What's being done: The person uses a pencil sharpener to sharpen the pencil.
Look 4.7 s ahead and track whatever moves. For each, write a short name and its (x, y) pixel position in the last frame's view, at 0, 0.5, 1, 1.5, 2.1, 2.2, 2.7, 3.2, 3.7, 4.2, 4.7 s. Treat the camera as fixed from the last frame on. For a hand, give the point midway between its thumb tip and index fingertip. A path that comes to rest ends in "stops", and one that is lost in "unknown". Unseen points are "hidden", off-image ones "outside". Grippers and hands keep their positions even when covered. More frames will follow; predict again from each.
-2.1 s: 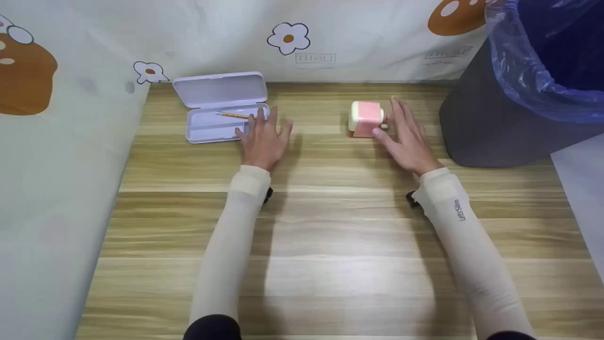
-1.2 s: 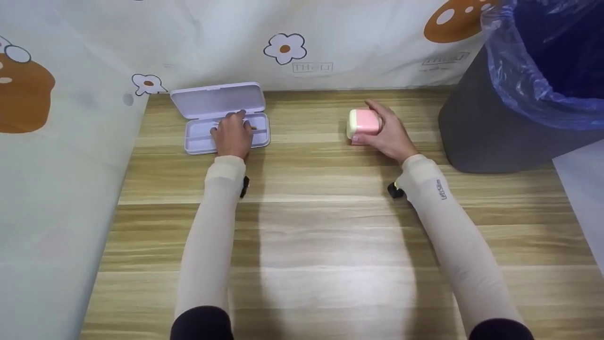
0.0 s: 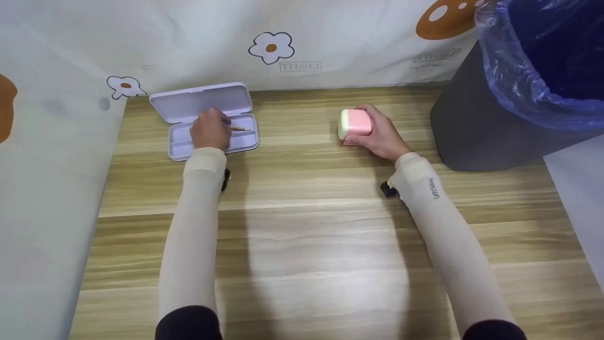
yellow pencil: (233, 127) (234, 126) (264, 120) (304, 148) (320, 165) (319, 167) (322, 167) (329, 163) (332, 161) (338, 162) (334, 163)
pink hand-crank pencil sharpener: (356, 125) (356, 125) (355, 125) (360, 142) (360, 158) stops
left hand: (222, 127) (224, 126) (256, 126) (299, 153) (313, 170) (312, 172) (317, 172) (323, 168) (327, 166) (339, 164) (339, 165)
right hand: (346, 128) (345, 127) (345, 129) (350, 146) (350, 163) stops

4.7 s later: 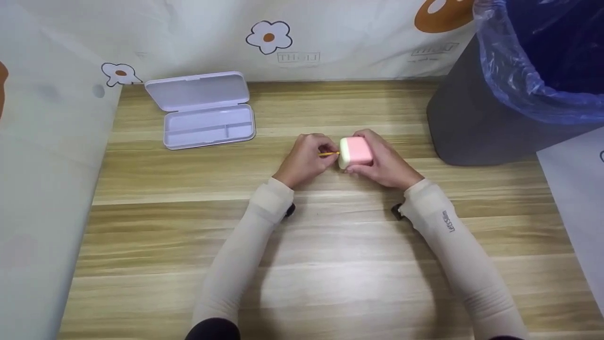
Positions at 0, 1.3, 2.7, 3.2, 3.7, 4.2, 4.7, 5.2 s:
yellow pencil: (329, 154) hidden (301, 153) stops
left hand: (335, 157) (358, 154) stops
right hand: (346, 157) (368, 163) (377, 173) (378, 167) (382, 157) (381, 141) (373, 131) (368, 143)

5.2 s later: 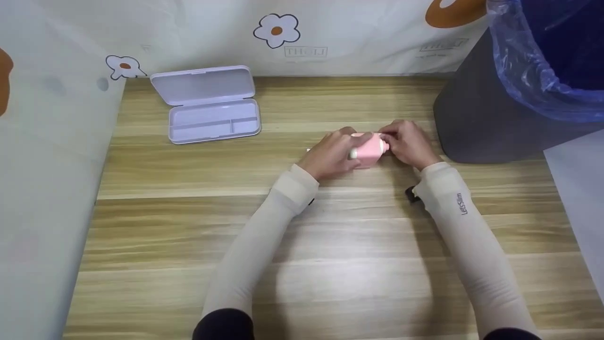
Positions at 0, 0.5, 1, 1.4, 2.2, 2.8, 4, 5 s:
right hand: (374, 139) (375, 162) (375, 169) (377, 173) (385, 166) (389, 153) (381, 127) (378, 143)

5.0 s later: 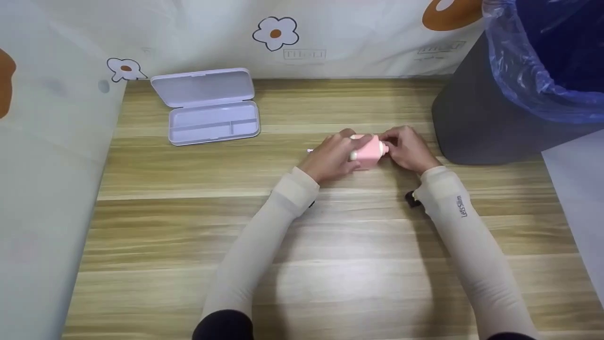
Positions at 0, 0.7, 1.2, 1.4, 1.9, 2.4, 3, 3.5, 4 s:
right hand: (377, 145) (374, 158) (373, 169) (375, 172) (377, 177) (381, 173) (388, 159) (387, 140) (383, 133)

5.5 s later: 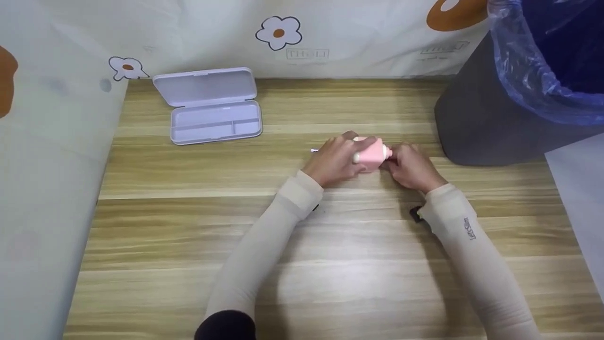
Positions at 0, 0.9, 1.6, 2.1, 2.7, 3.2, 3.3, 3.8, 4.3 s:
right hand: (379, 166) (376, 178) (382, 179) (387, 170) (391, 143) (382, 136) (379, 141) (380, 152) (377, 169)

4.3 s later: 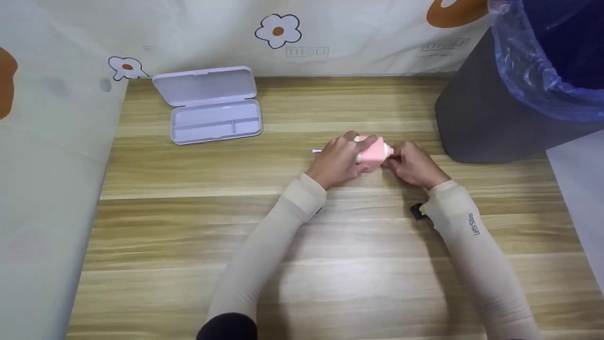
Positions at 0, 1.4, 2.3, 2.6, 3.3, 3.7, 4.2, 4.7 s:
right hand: (377, 167) (385, 174) (392, 154) (391, 140) (378, 142) (380, 154) (376, 168) (384, 176)

